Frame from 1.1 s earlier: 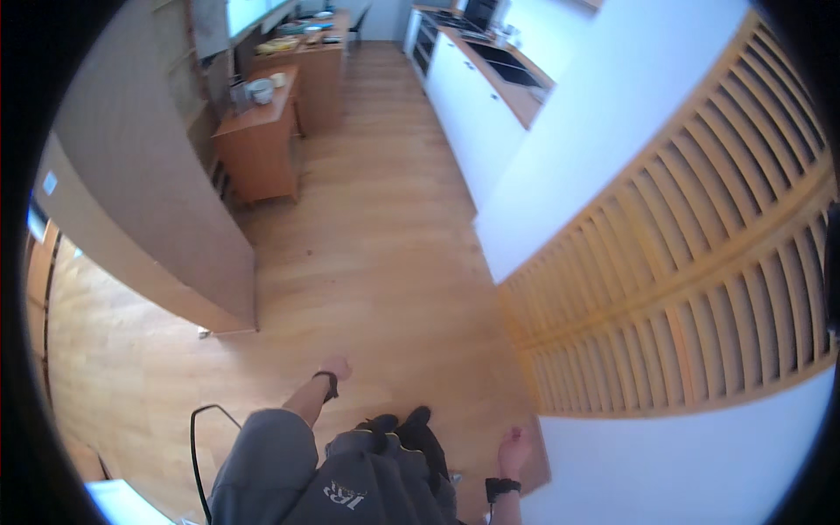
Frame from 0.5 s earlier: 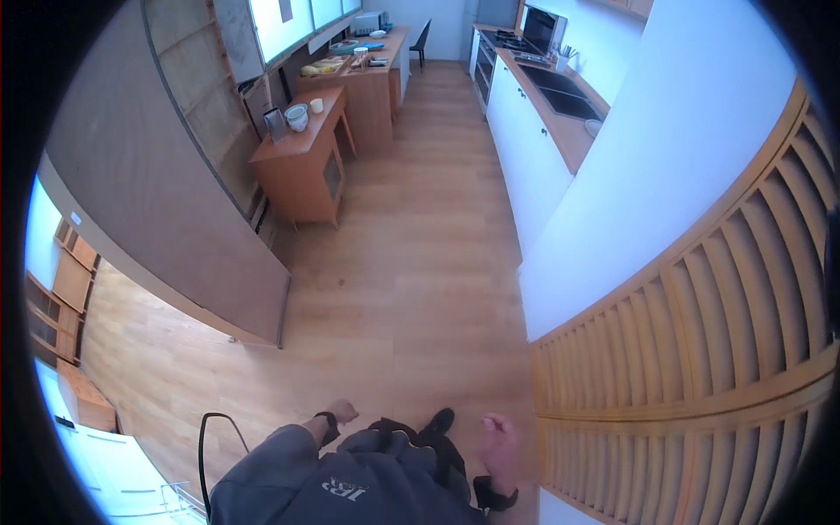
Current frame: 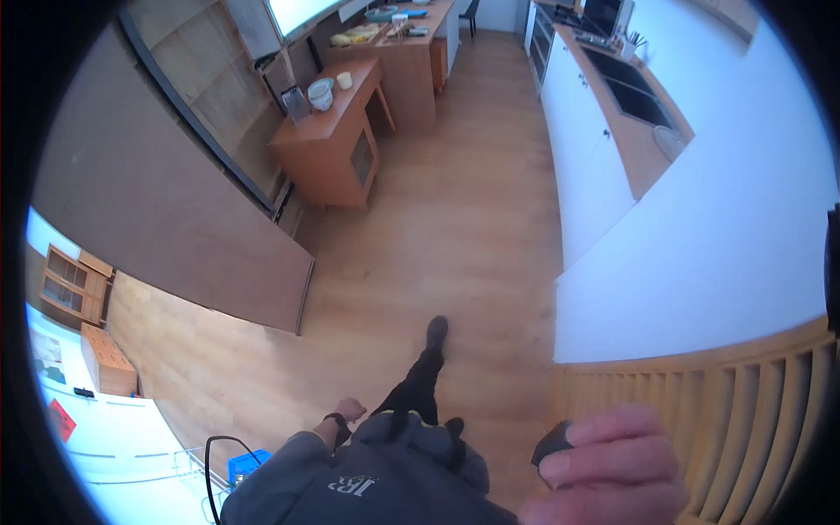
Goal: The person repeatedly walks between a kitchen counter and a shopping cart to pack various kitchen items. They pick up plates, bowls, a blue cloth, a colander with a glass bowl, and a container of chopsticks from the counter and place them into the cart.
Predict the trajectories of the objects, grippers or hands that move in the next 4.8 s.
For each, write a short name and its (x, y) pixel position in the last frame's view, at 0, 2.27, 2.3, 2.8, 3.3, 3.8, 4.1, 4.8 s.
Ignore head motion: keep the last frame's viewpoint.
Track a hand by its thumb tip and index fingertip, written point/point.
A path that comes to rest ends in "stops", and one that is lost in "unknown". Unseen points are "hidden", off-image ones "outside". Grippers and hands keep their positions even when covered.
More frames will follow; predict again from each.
left hand: (365, 409)/(359, 418) (455, 60)/(454, 64) (456, 60)/(455, 64) (466, 47)/(463, 51) (487, 44)/(485, 48) (469, 22)/(469, 26) (454, 18)/(454, 22) (419, 2)/(413, 11)
right hand: outside (501, 114)/(502, 120) (500, 112)/(500, 118) (530, 71)/(531, 75) (537, 80)/(538, 83) (519, 50)/(523, 52) (476, 23)/(480, 26) (421, 2)/(420, 6)

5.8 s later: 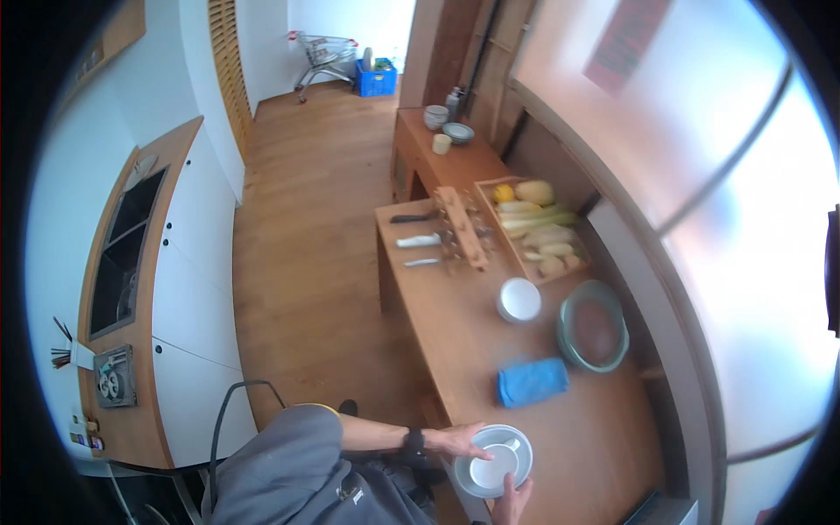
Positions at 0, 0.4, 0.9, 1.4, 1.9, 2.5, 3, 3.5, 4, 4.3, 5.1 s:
grey plates with white mug: (493, 461) (377, 318) (318, 198) (305, 129) (306, 87) (319, 64) (337, 54) (344, 42) (344, 31) (344, 28) (341, 52)
left hand: (490, 459)/(490, 437) (381, 321)/(380, 309) (319, 215)/(315, 218) (304, 145)/(300, 154) (305, 96)/(304, 102) (317, 73)/(313, 78) (337, 60)/(335, 65) (344, 47)/(342, 52) (343, 37)/(341, 40) (342, 36)/(340, 39) (325, 58)/(324, 61)
right hand: (509, 474)/(516, 470) (430, 331)/(423, 336) (341, 207)/(350, 214) (324, 138)/(330, 145) (326, 103)/(325, 107) (329, 79)/(329, 82) (348, 67)/(350, 70) (354, 55)/(354, 57) (353, 43)/(354, 45) (354, 39)/(355, 41) (346, 59)/(347, 61)

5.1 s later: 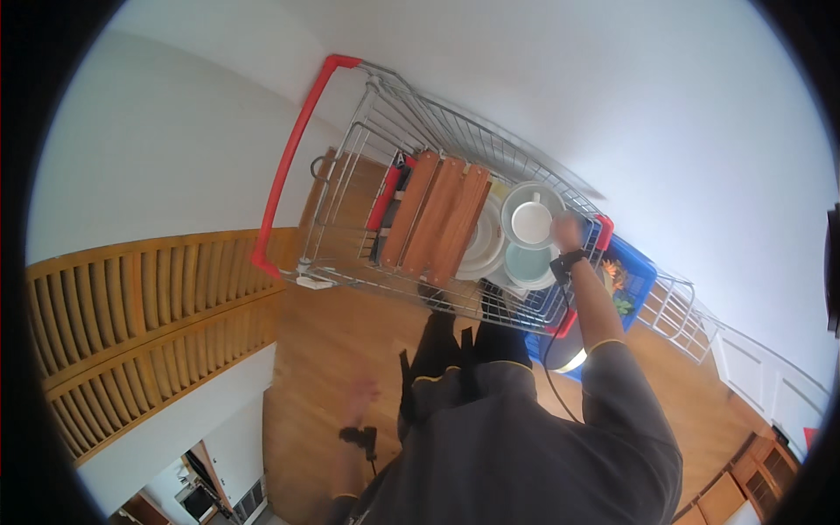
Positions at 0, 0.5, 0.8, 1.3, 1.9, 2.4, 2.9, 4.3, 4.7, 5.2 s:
left hand: (368, 382)/(369, 376) (408, 441)/(408, 442) (416, 445)/(416, 445) (418, 434)/(419, 435) (423, 429)/(427, 428) (414, 409)/(419, 412) (395, 416)/(403, 418) (346, 463)/(353, 460) (306, 495)/(311, 493) (299, 519)/(303, 516)
right hand: (552, 218)/(554, 214) (541, 210)/(544, 204) (539, 208)/(542, 203) (536, 214)/(538, 207) (549, 219)/(555, 212) (552, 225)/(555, 219) (335, 304)/(334, 296) (278, 407)/(278, 402) (267, 440)/(269, 436) (268, 477)/(267, 472)

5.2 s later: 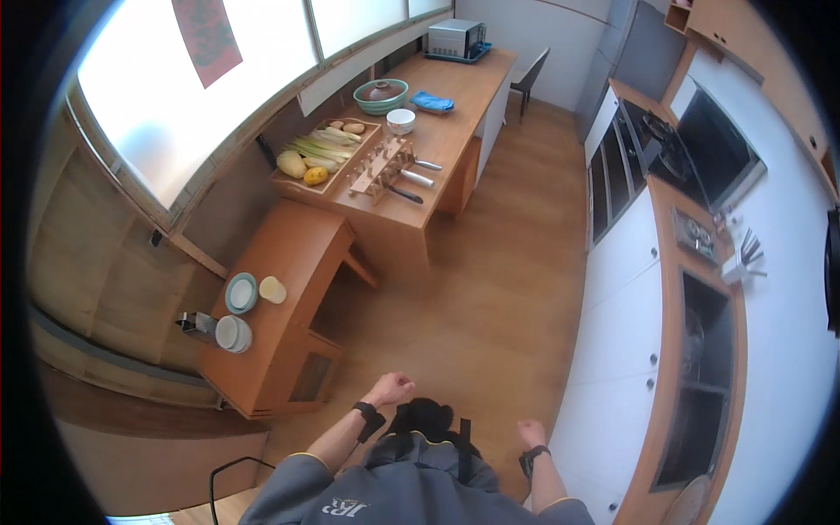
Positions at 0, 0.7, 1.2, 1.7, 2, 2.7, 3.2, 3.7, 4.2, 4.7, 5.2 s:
folded blue cloth: (433, 101) (433, 101) (433, 101) (433, 101) (430, 110) (445, 110) (470, 141) (469, 165) (454, 246) (426, 358) (407, 506)
stack of white bowls: (400, 121) (400, 121) (400, 121) (400, 121) (400, 121) (400, 121) (400, 121) (399, 122) (395, 100) (308, 238) (271, 452)
left hand: (414, 385)/(409, 384) (523, 215)/(521, 218) (502, 162)/(498, 168) (442, 117)/(429, 132) (430, 118)/(425, 132) (446, 118)/(440, 124) (476, 161)/(472, 172) (473, 179)/(471, 190) (462, 259)/(453, 272) (437, 363)/(437, 370) (427, 493)/(431, 499)
right hand: (518, 423)/(522, 425) (559, 349)/(560, 352) (564, 242)/(567, 247) (549, 167)/(552, 169) (555, 191)/(558, 195) (515, 131)/(516, 134) (414, 115)/(409, 122) (403, 127)/(393, 130) (400, 100)/(388, 105) (311, 228)/(298, 240) (276, 428)/(269, 439)

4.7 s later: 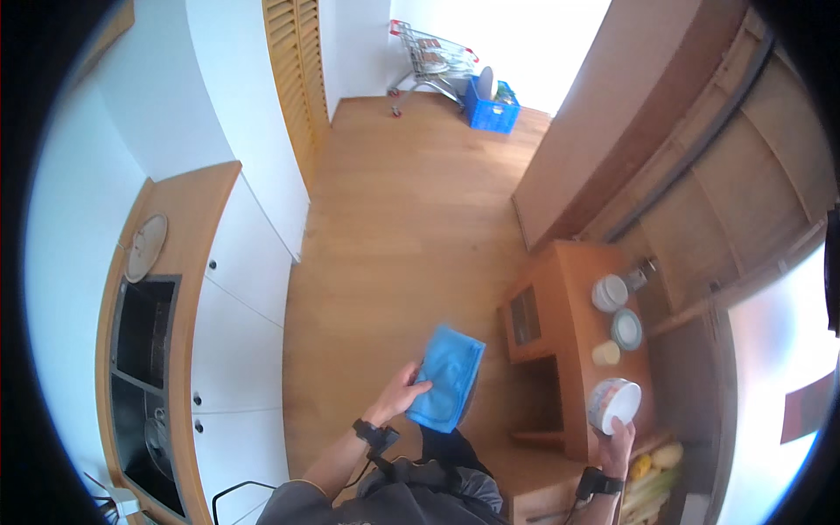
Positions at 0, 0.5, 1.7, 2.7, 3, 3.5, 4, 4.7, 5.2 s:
folded blue cloth: (445, 379) (397, 233) (429, 79) (438, 42) (433, 40) (444, 40) (442, 43) stops
stack of white bowls: (614, 406) (523, 228) (484, 92) (472, 52) (462, 58) (458, 72) (456, 77) (456, 58) (456, 58)
left hand: (430, 383)/(426, 377) (384, 257)/(378, 253) (420, 94)/(416, 96) (432, 52)/(429, 54) (429, 47)/(425, 49) (442, 44)/(439, 45) (440, 45)/(437, 47) (444, 55)/(440, 58) (447, 54)/(444, 59)
right hand: (614, 419)/(617, 402) (529, 246)/(528, 234) (489, 99)/(488, 99) (475, 54)/(475, 54) (465, 58)/(465, 59) (461, 72)/(462, 74) (461, 77)/(460, 78) (454, 54)/(453, 60) (450, 56)/(450, 61)

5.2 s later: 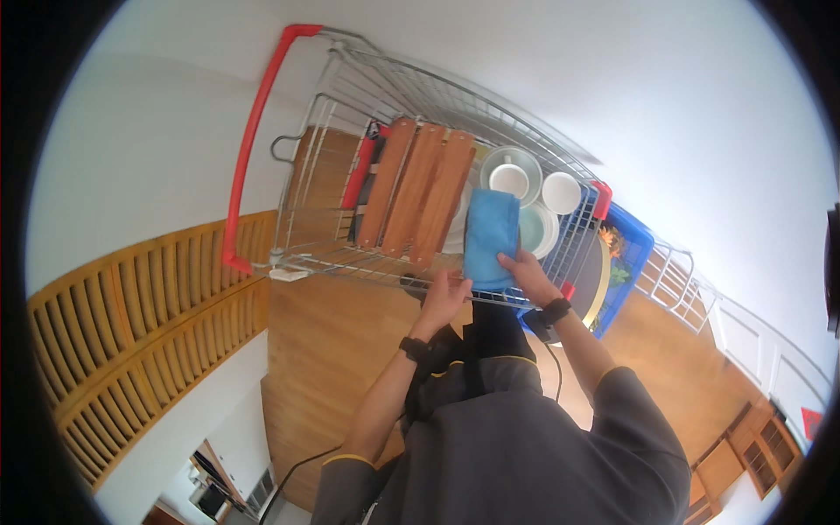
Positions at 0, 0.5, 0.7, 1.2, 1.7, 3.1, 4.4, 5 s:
folded blue cloth: (492, 239) (485, 191) (490, 175) (459, 160) (392, 221) hidden hidden hidden
left hand: (469, 280)/(460, 278) (418, 321)/(422, 321) (408, 334)/(412, 332) (403, 342)/(408, 341) (399, 364)/(405, 362) (351, 385)/(360, 383) (360, 449)/(364, 445) (304, 470)/(307, 468)
right hand: (500, 256)/(498, 253) (493, 212)/(489, 204) (497, 197)/(492, 189) (471, 178)/(473, 175) (412, 221)/(419, 213) (260, 346)/(263, 338) (273, 459)/(273, 454) (274, 397)/(273, 392)

